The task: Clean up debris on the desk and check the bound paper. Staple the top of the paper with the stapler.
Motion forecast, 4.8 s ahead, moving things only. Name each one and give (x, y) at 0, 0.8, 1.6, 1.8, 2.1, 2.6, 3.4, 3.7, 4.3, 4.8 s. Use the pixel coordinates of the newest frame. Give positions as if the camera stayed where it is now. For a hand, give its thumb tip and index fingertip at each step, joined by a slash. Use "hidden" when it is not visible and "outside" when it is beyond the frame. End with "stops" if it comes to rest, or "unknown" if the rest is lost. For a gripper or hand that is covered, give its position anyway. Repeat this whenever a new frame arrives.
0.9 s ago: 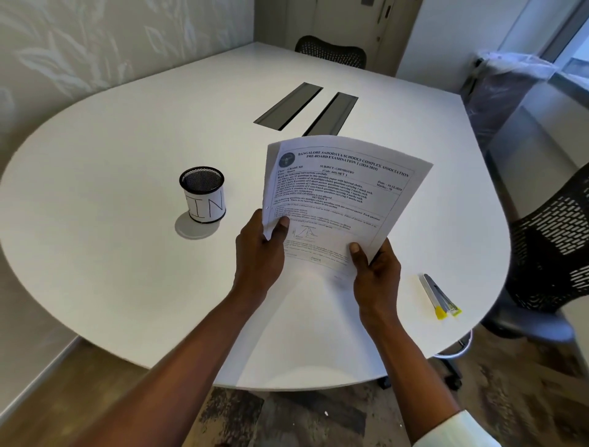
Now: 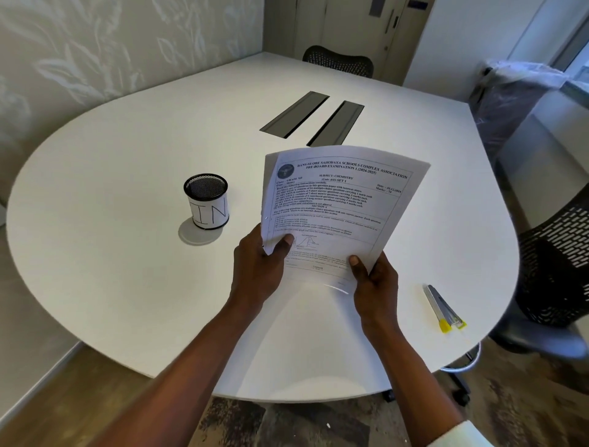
printed exam paper stack: (329, 218) (332, 222) (318, 271) (317, 267) (317, 263) (311, 281) (313, 292) (311, 290) stops
silver and yellow stapler: (445, 308) (445, 308) (445, 308) (445, 308) (445, 308) (445, 308) (433, 301) (401, 242) (293, 193) (279, 200)
left hand: (286, 234)/(282, 216) (288, 239)/(283, 221) (261, 211)/(267, 227) (261, 207)/(272, 221) (259, 205)/(267, 224) (261, 228)/(260, 249) (265, 240)/(268, 260) (264, 240)/(264, 260) (266, 240)/(268, 258) (265, 238)/(268, 257)
right hand: (354, 257)/(356, 242) (354, 258)/(357, 240) (354, 289)/(351, 282) (353, 289)/(351, 281) (354, 286)/(352, 278) (387, 287)/(389, 285) (428, 313)/(438, 306) (394, 252)/(395, 242) (285, 210)/(289, 192) (274, 214)/(274, 197)

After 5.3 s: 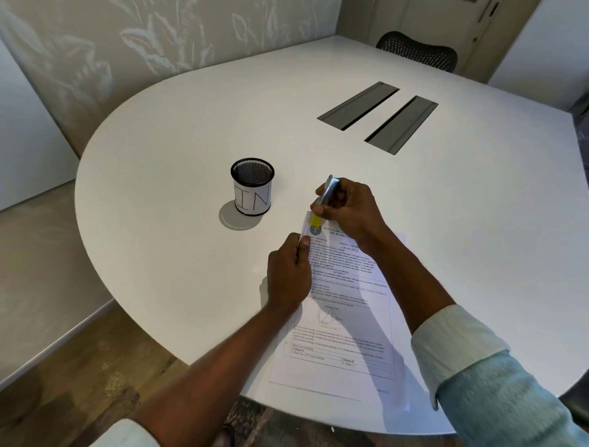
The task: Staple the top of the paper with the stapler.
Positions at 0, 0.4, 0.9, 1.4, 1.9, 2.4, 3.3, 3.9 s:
printed exam paper stack: (342, 300) (341, 300) (344, 302) (343, 303) (342, 303) (341, 304) (342, 287) (338, 291)
silver and yellow stapler: (324, 200) (338, 191) (412, 246) (443, 298) (446, 304) (452, 311) stops
left hand: (303, 237)/(301, 258) (303, 237)/(304, 257) (301, 237)/(301, 257) (302, 239)/(297, 259) (303, 239)/(298, 261) (303, 240)/(298, 262) (308, 223)/(297, 235) (310, 237)/(296, 226)
right hand: (314, 212)/(319, 196) (327, 202)/(333, 185) (406, 247)/(419, 236) (435, 297)/(447, 296) (434, 297)/(451, 302) (398, 292)/(408, 276) (400, 275)/(398, 263) (394, 280)/(389, 277)

